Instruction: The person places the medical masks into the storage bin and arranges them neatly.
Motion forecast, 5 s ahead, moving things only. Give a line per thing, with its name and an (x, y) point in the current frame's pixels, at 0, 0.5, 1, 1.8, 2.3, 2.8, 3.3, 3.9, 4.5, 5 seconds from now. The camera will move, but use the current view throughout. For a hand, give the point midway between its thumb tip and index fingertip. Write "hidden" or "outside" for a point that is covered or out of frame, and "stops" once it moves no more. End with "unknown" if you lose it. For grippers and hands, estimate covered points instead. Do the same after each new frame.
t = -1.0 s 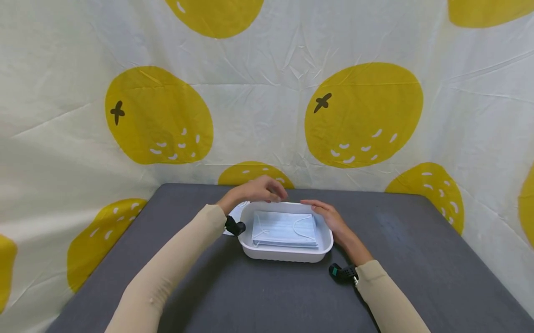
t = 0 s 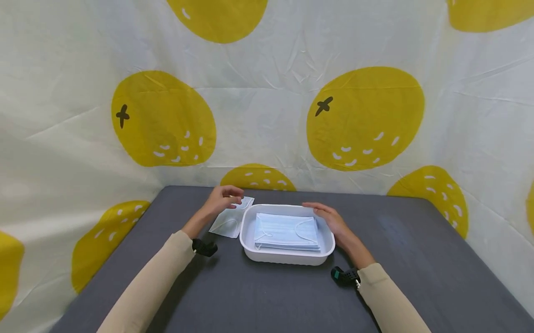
light blue medical mask: (232, 217) (232, 217) (232, 217) (231, 215) (227, 214) (227, 215) (224, 217) (224, 213) (220, 204) (222, 197)
left hand: (248, 196) (231, 199) (224, 207) (224, 212) (222, 209) (224, 210) (228, 212) (228, 212) (224, 202) (226, 195)

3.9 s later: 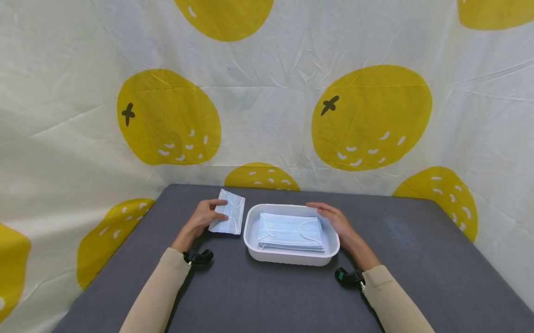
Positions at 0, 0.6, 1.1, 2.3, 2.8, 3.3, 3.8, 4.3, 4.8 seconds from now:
light blue medical mask: (228, 212) (225, 203) (227, 196) (268, 203) (283, 214) (289, 224) stops
left hand: (232, 211) (227, 201) (230, 194) (274, 200) (288, 211) (295, 219) (298, 213) (296, 211) (299, 217)

